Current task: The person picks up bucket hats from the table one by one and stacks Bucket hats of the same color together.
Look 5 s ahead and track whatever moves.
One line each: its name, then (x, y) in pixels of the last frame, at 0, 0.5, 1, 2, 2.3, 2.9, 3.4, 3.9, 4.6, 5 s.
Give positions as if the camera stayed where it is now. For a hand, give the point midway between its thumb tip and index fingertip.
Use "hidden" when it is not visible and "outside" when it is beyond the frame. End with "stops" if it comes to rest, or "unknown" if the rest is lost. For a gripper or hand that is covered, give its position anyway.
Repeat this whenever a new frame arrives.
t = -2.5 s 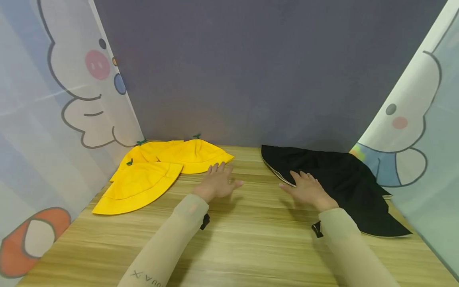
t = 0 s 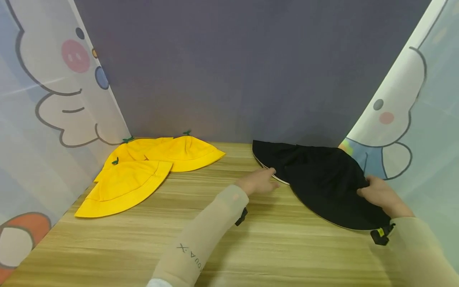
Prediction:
black bucket hat: (336, 188) (320, 190) (303, 189) (258, 183) (245, 183) (237, 190) stops
left hand: (280, 179) (283, 178) (276, 172) (231, 167) (218, 168) (208, 177) (213, 179) (226, 196) stops
right hand: (366, 190) (349, 182) (330, 185) (283, 171) (271, 171) (259, 178) (255, 184) (245, 197) stops

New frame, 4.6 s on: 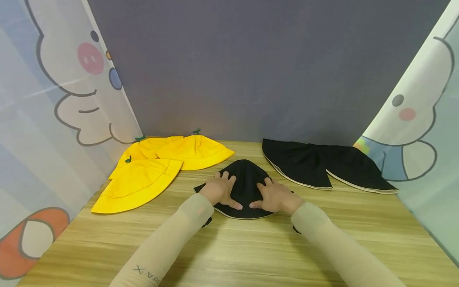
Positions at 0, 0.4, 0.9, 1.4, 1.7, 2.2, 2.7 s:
right hand: (255, 197) (257, 198) (266, 192) (289, 183) (301, 177) (320, 174) (320, 183)

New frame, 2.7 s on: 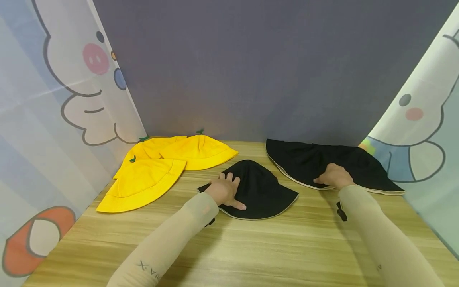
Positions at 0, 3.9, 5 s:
black bucket hat: (251, 189) (249, 203) (249, 203)
black bucket hat: (303, 163) (324, 180) (315, 173)
left hand: (241, 197) (288, 171) (281, 159)
right hand: (324, 183) (360, 187) (353, 175)

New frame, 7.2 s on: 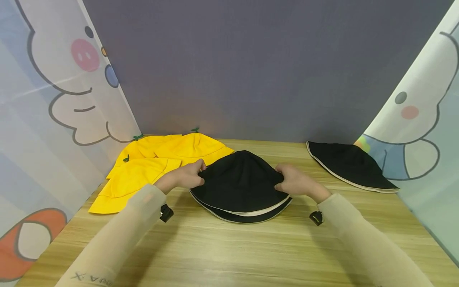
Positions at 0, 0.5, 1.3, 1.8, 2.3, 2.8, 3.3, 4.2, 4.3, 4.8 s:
left hand: (201, 179) (204, 185) (206, 186) (232, 194) (234, 198) stops
right hand: (278, 187) (274, 191) (277, 191) (264, 195) (263, 197) (267, 193) (289, 178) (338, 156) (340, 158) unknown

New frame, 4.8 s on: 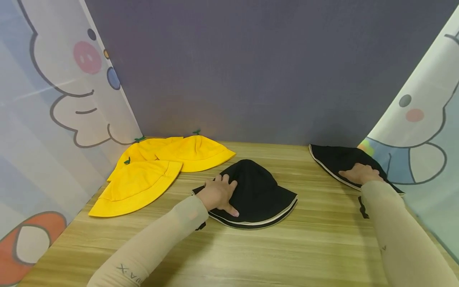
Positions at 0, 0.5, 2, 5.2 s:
black bucket hat: (348, 167) (345, 166) (314, 173) (318, 173)
left hand: (236, 202) (236, 202) (235, 202) (286, 163)

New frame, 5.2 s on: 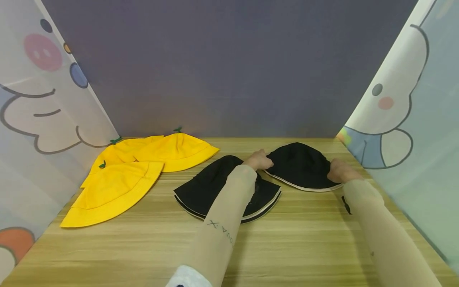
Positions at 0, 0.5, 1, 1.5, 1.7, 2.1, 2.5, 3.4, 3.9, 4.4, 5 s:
black bucket hat: (301, 167) (301, 167) (304, 168) (299, 166) (293, 165) (278, 166) (261, 167) (231, 176) (230, 182) stops
left hand: (270, 157) (276, 161) (277, 154) (269, 153) (265, 154) (247, 156) (228, 159) (192, 174) (191, 180) (192, 186) (213, 192)

